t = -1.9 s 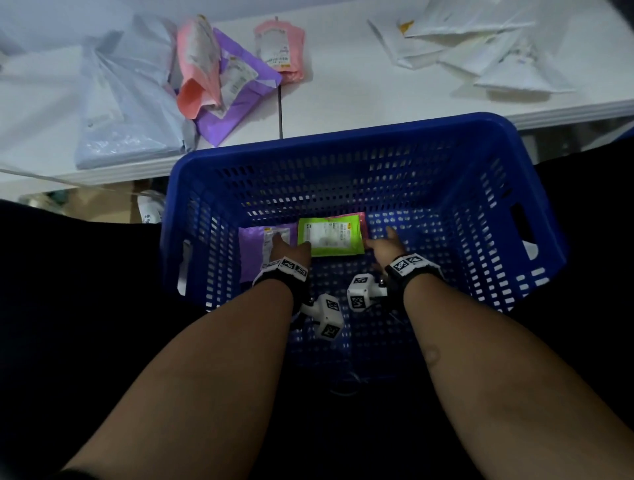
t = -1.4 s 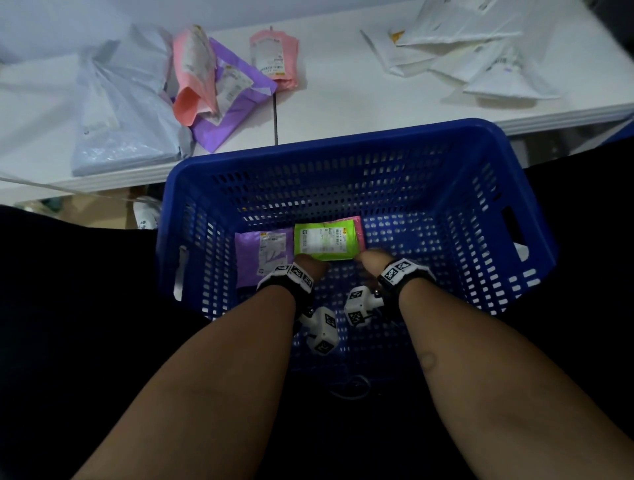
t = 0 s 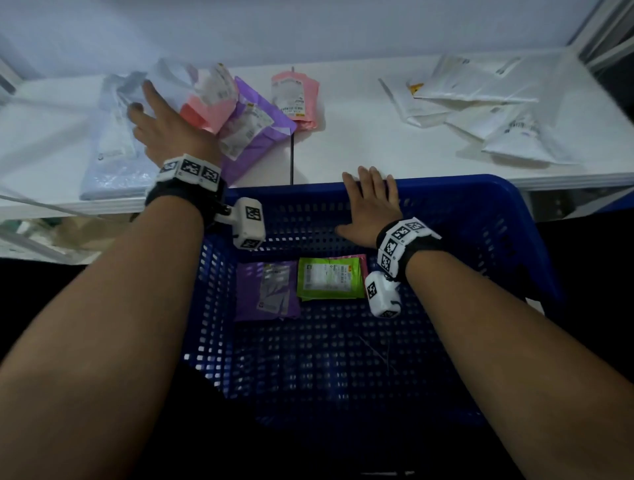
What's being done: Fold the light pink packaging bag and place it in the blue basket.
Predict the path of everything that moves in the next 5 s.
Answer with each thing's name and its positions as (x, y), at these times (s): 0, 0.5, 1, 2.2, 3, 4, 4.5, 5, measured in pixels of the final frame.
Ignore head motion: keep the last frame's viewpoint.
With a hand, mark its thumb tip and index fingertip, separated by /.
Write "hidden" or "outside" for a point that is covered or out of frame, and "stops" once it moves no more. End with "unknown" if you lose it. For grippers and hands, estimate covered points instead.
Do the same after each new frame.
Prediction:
light pink packaging bag: (211, 100) (286, 104) (333, 154) (328, 151) (338, 148) (344, 154) (347, 156) (341, 158)
left hand: (201, 128)/(149, 88) (263, 122)/(267, 127) (296, 165)/(297, 157) (301, 142)/(287, 125) (302, 126)/(302, 137) (311, 160)/(300, 125) (316, 170)/(318, 132) (327, 163)/(326, 137)
right hand: (336, 229)/(347, 174) (333, 227)/(347, 174) (407, 157)/(403, 147) (365, 147)/(362, 130) (369, 131)/(375, 119) (372, 145)/(382, 116) (377, 153)/(384, 124) (355, 150)/(370, 129)

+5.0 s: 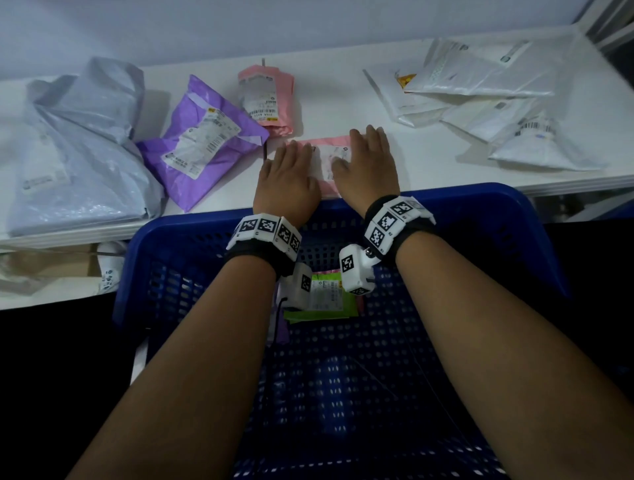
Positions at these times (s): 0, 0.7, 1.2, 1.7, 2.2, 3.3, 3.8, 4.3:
left hand: (308, 176)/(305, 144) (313, 170)/(301, 143) (315, 171)/(302, 142) (321, 172)/(302, 144) stops
right hand: (340, 158)/(356, 131) (331, 160)/(355, 134) (346, 164)/(356, 133) (333, 165)/(330, 157) (332, 168)/(338, 152) (333, 150)/(331, 145) (312, 154)/(311, 138) (342, 151)/(360, 124)

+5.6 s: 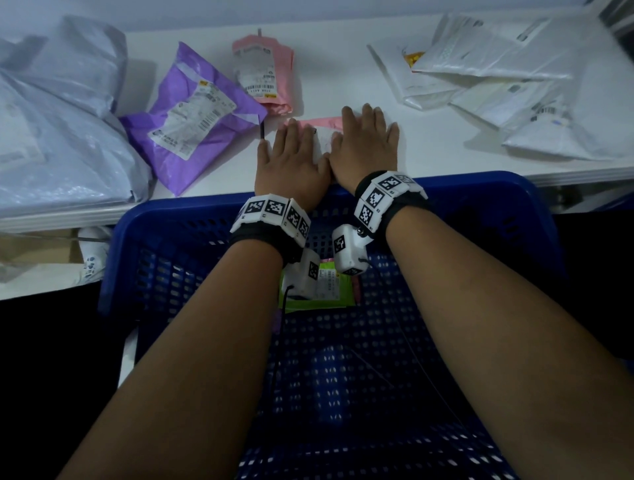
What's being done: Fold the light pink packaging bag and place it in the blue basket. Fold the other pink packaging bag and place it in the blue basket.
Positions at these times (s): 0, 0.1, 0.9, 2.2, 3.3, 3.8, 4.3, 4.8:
light pink packaging bag: (324, 137) (327, 138) (326, 143) (310, 164) (318, 283) stops
left hand: (322, 153)/(306, 124) (324, 153)/(306, 124) (318, 147)/(284, 120) (283, 204)/(242, 175) (294, 284)/(287, 282) (316, 286)/(310, 267) (316, 286)/(307, 266) (315, 188)/(301, 195)
right hand: (339, 134)/(350, 107) (347, 141)/(362, 113) (362, 124)/(379, 126) (354, 186)/(352, 180) (351, 288)/(350, 279) (317, 291)/(317, 270) (321, 288)/(319, 263) (350, 204)/(325, 188)

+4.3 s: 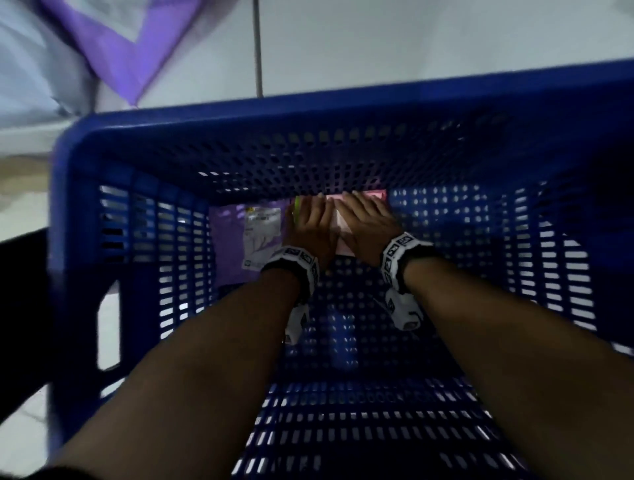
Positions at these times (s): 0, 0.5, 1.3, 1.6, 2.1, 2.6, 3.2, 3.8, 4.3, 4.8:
pink packaging bag: outside outside outside outside outside outside outside (341, 19) (339, 22) (327, 49)
left hand: (336, 227)/(326, 202) (342, 87)/(315, 103) outside outside outside outside outside outside/(258, 21) (275, 9)/outside (284, 73)/outside
right hand: (342, 230)/(340, 198) (401, 120)/(357, 89) outside outside outside outside outside outside/(291, 7) (329, 1)/outside (311, 30)/outside

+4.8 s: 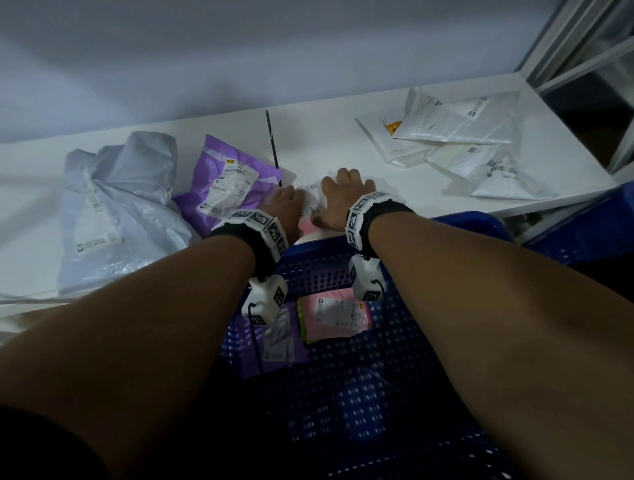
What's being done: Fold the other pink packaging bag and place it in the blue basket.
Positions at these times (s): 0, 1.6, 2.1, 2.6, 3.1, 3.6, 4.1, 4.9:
pink packaging bag: (312, 208) (338, 199) (345, 204) (325, 210) (331, 207) (330, 206) (324, 208) (325, 192)
left hand: (300, 231)/(298, 199) (321, 234)/(299, 194) (325, 224)/(306, 193) (323, 219)/(303, 194) (325, 222)/(302, 191) (324, 221)/(302, 191) (325, 221)/(303, 190) (290, 188)/(288, 202)
right hand: (315, 215)/(327, 188) (289, 208)/(293, 186) (308, 197)/(317, 177) (335, 196)/(345, 173) (349, 190)/(362, 171) (342, 193)/(357, 173) (328, 195)/(337, 172) (350, 192)/(350, 194)

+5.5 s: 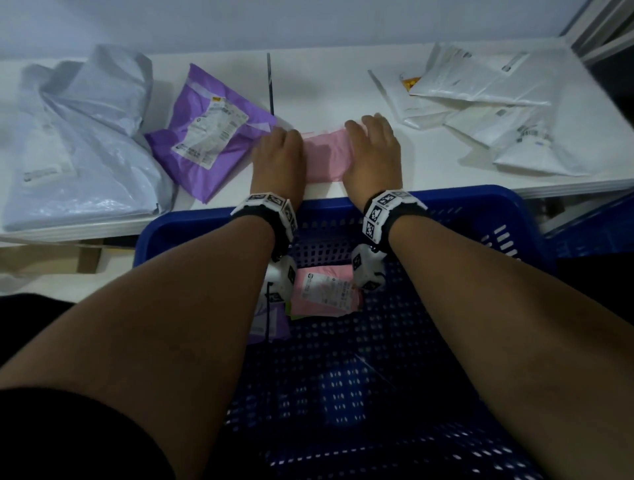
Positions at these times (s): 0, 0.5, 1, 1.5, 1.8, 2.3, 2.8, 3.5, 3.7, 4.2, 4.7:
pink packaging bag: (326, 155) (325, 154) (322, 150) (326, 158) (327, 158) (335, 160) (331, 162) (329, 161) (339, 160) (341, 158) (344, 140)
left hand: (292, 154)/(292, 155) (319, 161)/(315, 152) (315, 158)/(310, 140) (323, 160)/(319, 153) (321, 157)/(315, 136) (320, 157)/(311, 134) (321, 156)/(312, 133) (322, 156)/(311, 134) (322, 156)/(311, 133) (343, 187)/(319, 132) (330, 144)/(309, 148)
right hand: (356, 163)/(353, 127) (328, 168)/(327, 152) (331, 167)/(331, 147) (327, 155)/(327, 135) (335, 154)/(338, 133) (363, 150)/(385, 115) (349, 146)/(361, 127) (345, 145)/(357, 126) (370, 157)/(395, 132) (372, 156)/(387, 132) (384, 138)/(365, 130)

